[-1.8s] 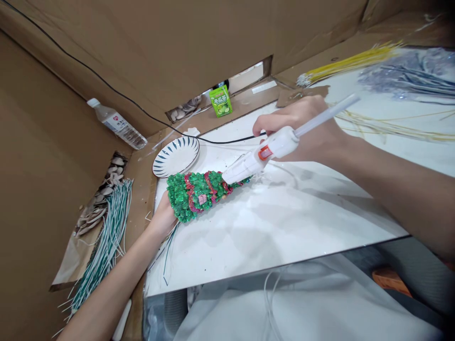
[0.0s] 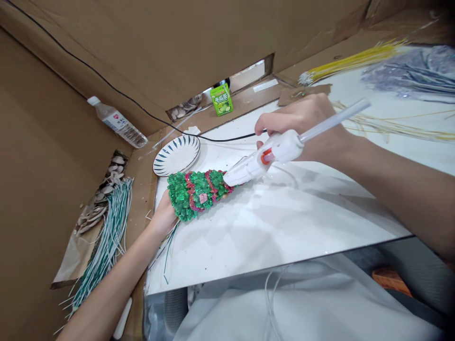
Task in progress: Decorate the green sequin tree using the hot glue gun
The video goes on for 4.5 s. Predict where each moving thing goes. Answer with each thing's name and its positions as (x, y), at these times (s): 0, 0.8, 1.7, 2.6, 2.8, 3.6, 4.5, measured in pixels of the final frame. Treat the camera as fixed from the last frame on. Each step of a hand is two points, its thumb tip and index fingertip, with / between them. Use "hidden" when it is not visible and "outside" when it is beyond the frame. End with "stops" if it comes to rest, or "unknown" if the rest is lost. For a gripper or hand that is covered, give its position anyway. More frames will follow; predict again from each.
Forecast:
white hot glue gun: (267, 157) (267, 156) (267, 155) (267, 154) (268, 154) (267, 160) (282, 141)
right hand: (262, 147)/(265, 137) (263, 146)/(267, 138) (267, 140)/(267, 138) (268, 141)/(267, 138) (266, 144)/(269, 138) (263, 149)/(268, 141) (266, 139)/(271, 129)

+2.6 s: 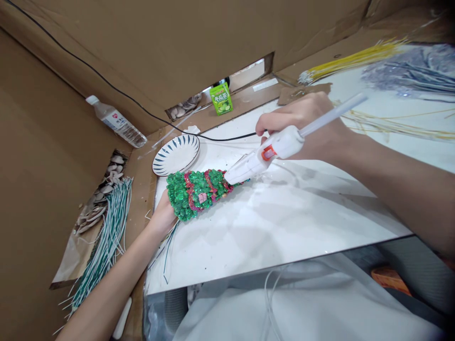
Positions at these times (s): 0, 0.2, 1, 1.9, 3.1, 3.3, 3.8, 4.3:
white hot glue gun: (267, 153) (268, 154) (266, 159) (280, 140) (261, 144) stops
right hand: (267, 140)/(267, 138) (265, 143)/(268, 137) (263, 149)/(267, 140) (265, 138)/(271, 128) (267, 138)/(261, 116) (267, 140)/(263, 116) (272, 140)/(263, 117) (273, 138)/(263, 118)

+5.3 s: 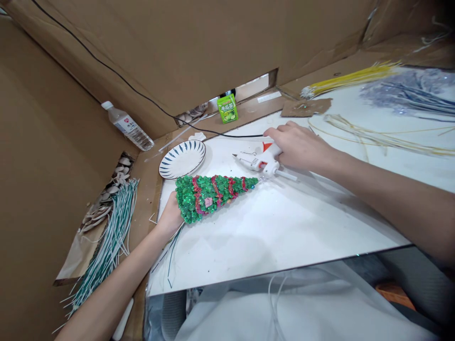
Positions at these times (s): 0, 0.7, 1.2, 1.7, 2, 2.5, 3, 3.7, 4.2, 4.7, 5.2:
white hot glue gun: (262, 162) (260, 161) (254, 155) stops
wooden-handled awl: hidden hidden (321, 141) (304, 140) (292, 138) (251, 177) stops
left hand: (198, 195)/(204, 193) (200, 195)/(203, 184) (206, 201)/(207, 189) (205, 205)/(207, 195) (206, 206)/(207, 195) (206, 207)/(207, 192) (205, 205)/(203, 182) (206, 198)/(209, 189) (205, 199)/(208, 186) (205, 199)/(208, 188) (204, 199)/(208, 195)
right hand: (281, 153)/(267, 137) (279, 156)/(263, 140) (317, 114)/(307, 105) unknown

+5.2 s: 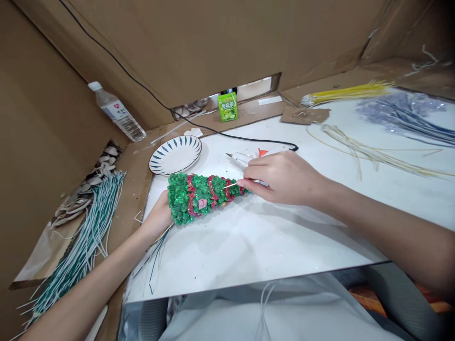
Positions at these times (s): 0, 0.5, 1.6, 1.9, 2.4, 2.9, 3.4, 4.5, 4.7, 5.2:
left hand: (197, 200)/(202, 195) (198, 204)/(201, 195) (195, 204)/(200, 193) (194, 205)/(200, 194) (195, 206)/(200, 198) (194, 206)/(196, 205) (172, 206)/(163, 212) (181, 196)/(189, 195) (178, 187)/(178, 181) (152, 169)/(150, 161)

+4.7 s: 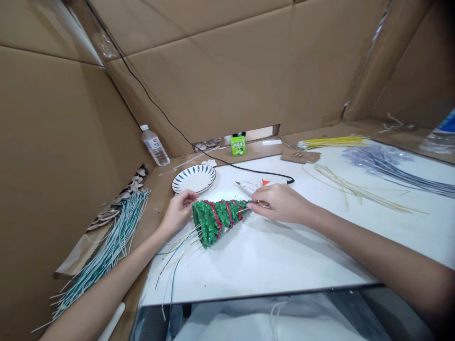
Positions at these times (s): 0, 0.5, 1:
left hand: (198, 204)/(198, 200) (180, 188)/(179, 182) (205, 243)/(196, 231)

